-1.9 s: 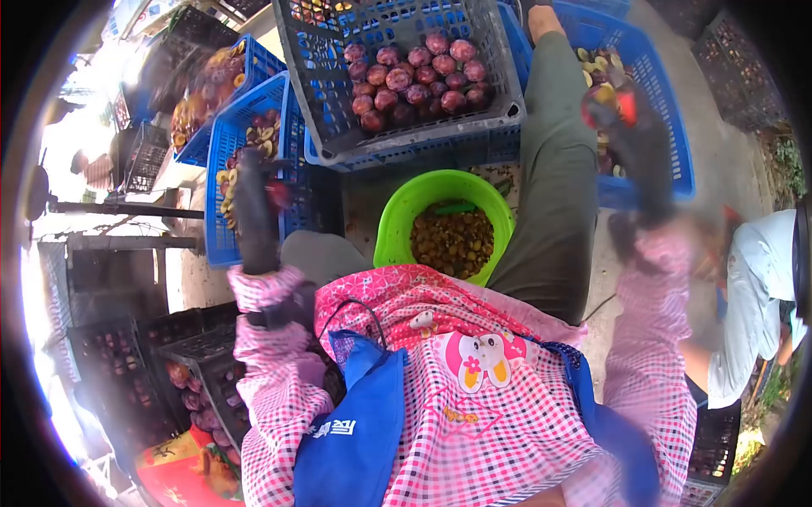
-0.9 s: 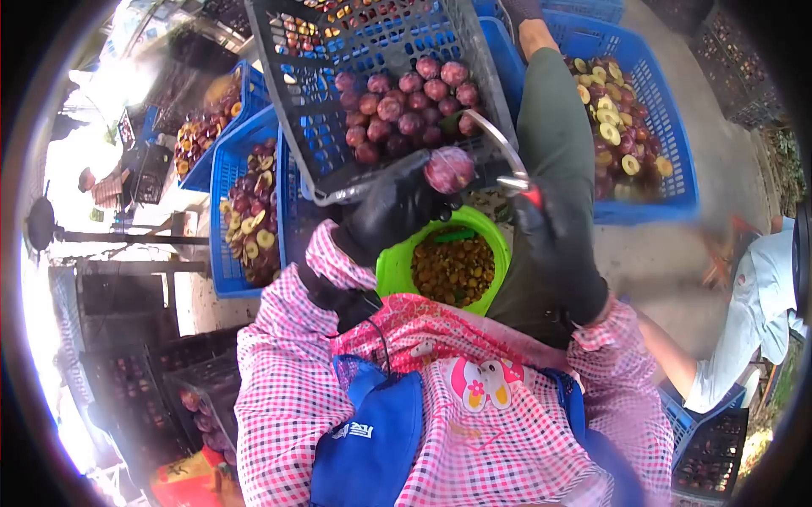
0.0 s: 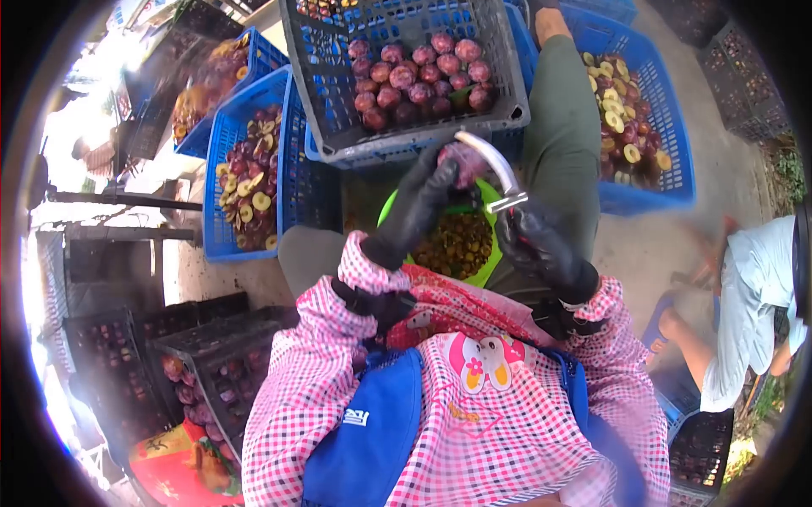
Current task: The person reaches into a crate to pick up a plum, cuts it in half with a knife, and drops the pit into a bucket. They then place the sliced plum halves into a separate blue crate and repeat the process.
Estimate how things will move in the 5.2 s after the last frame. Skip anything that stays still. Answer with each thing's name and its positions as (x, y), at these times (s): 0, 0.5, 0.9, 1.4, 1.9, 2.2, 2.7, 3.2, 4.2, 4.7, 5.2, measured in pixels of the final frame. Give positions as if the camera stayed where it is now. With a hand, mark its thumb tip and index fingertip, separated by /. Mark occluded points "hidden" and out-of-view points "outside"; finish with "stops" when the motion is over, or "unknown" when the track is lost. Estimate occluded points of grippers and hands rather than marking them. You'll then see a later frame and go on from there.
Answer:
curved knife with red handle: (507, 188) (481, 189) (476, 187) (481, 193) (492, 181) (491, 172) (509, 159) (677, 114) (550, 137) (472, 200) (476, 196)
purple plum: (462, 165) (458, 169) (466, 173) (468, 172) (458, 170) (480, 205) (482, 243) (257, 169) hidden hidden hidden
purple plum: (402, 77) (402, 77) (402, 77) (402, 77) (402, 77) (402, 77) (402, 77) (402, 77) (443, 87) (451, 176) (467, 179)
left hand: (445, 157)/(471, 146) (451, 173)/(465, 156) (444, 162)/(482, 159) (475, 183)/(468, 156) (465, 187)/(461, 161) (463, 189)/(489, 188) (471, 216)/(490, 251) (266, 172)/(266, 159) (440, 78)/(454, 80) (436, 173)/(452, 160) (456, 183)/(472, 158)
right hand: (498, 205)/(496, 206) (483, 215)/(494, 210) (476, 211)/(485, 196) (477, 215)/(485, 200) (476, 220)/(489, 207) (465, 222)/(489, 187) (497, 223)/(498, 215) (656, 120)/(660, 96) (557, 150)/(551, 141) (475, 229)/(483, 224) (473, 225)/(478, 206)

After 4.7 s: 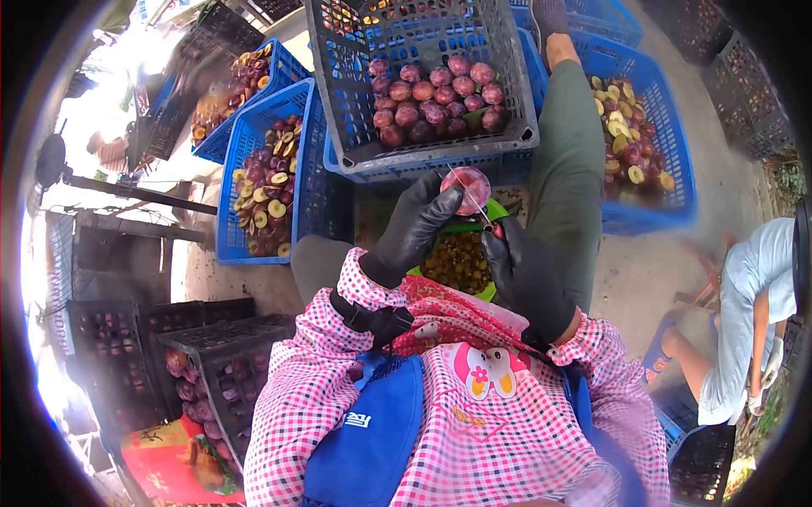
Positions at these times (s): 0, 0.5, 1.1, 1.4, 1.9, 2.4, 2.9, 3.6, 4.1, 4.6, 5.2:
curved knife with red handle: (483, 213) (487, 210) (485, 214) (485, 217) (501, 175) (464, 291) (478, 206) (635, 109) (597, 123) (509, 191) (495, 203)
purple plum: (466, 190) (480, 193) (473, 192) (473, 193) (486, 207) (480, 227) (473, 247) hidden hidden hidden hidden
purple plum: hidden hidden hidden hidden hidden hidden hidden hidden (468, 100) (476, 203) (482, 209)
left hand: (452, 186)/(466, 177) (471, 195)/(485, 174) (465, 192)/(475, 172) (477, 206)/(471, 177) (455, 189)/(486, 192) (491, 280)/(505, 256) (455, 219)/(487, 222) (404, 84)/(393, 82) (473, 116)/(476, 95) (453, 193)/(483, 182) (483, 216)/(486, 198)
right hand: (485, 240)/(494, 236) (484, 237)/(488, 220) (483, 237)/(487, 222) (482, 238)/(486, 227) (470, 231)/(500, 186) (477, 304)/(487, 263) (477, 260)/(488, 209) (622, 108)/(625, 115) (598, 140)/(594, 138) (515, 218)/(513, 217) (503, 230)/(506, 223)

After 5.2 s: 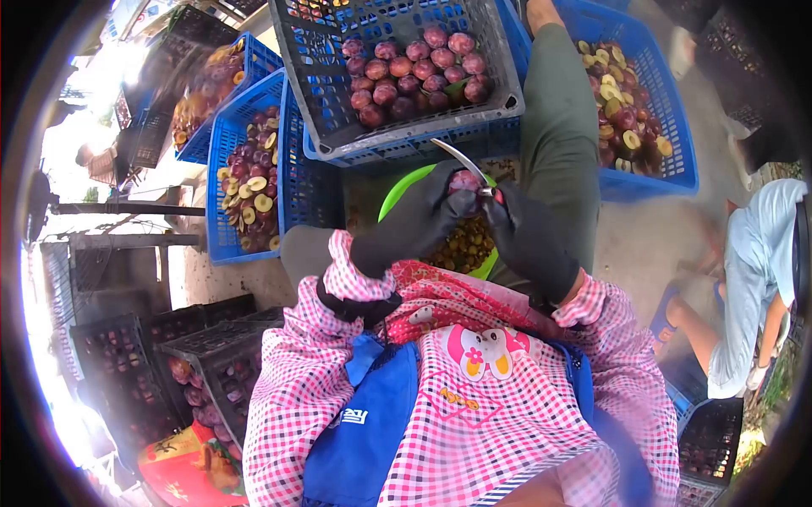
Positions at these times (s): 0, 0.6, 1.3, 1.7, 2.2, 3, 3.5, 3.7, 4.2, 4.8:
curved knife with red handle: (480, 177) (510, 170) (474, 202) (472, 198) (468, 196) (462, 233) (468, 183) (464, 213) (498, 127) (660, 77)
purple plum: (464, 185) (465, 195) (461, 186) (460, 183) (458, 187) (485, 237) (486, 215) (486, 226) (483, 229) hidden
left hand: (466, 193)/(469, 173) (459, 195)/(466, 169) (455, 190)/(466, 175) (458, 187)/(468, 170) (463, 199)/(457, 169) (487, 223)/(505, 217) (472, 196)/(500, 200) (473, 208)/(496, 215) (484, 201)/(504, 222) (247, 126)/(236, 110)
right hand: (489, 206)/(493, 198) (497, 203)/(492, 193) (474, 227)/(485, 219) (472, 226)/(480, 212) (467, 231)/(471, 218) (470, 252)/(481, 222) (471, 229)/(490, 203) (469, 242)/(487, 210) (490, 174)/(486, 177) (648, 73)/(632, 70)

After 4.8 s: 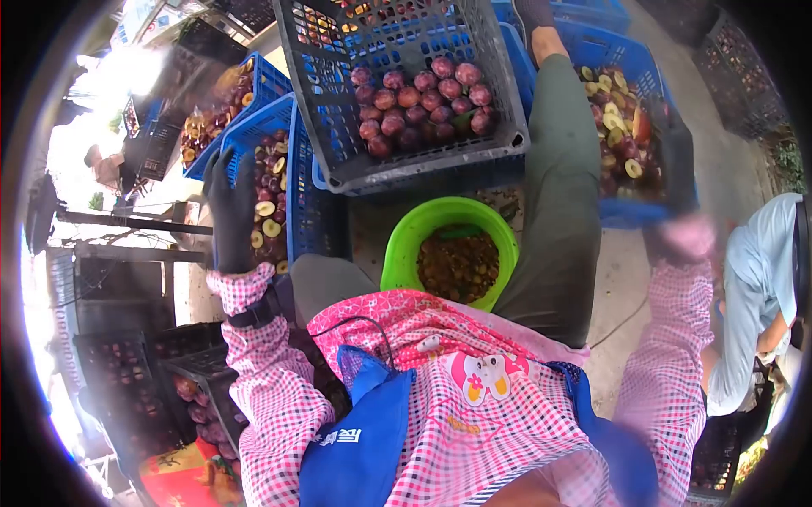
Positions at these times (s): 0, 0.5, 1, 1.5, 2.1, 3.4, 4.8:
curved knife with red handle: (662, 112) (603, 133) (516, 170) (471, 228) (497, 218) (477, 227) (533, 141)
purple plum: (425, 80) (440, 112) (461, 162) (459, 225) (454, 201) (465, 209) (457, 230)
left hand: (259, 159)/(248, 141) (430, 79)/(426, 61) (433, 149)/(467, 149) (433, 215)/(471, 214) (452, 219)/(452, 177) (465, 220)/(464, 188) (449, 231)/(469, 217)
right hand: (651, 109)/(635, 105) (639, 136)/(633, 132) (522, 194)/(521, 191) (475, 257)/(487, 244) (496, 249)/(491, 255) (477, 252)/(482, 242) (544, 168)/(518, 182)

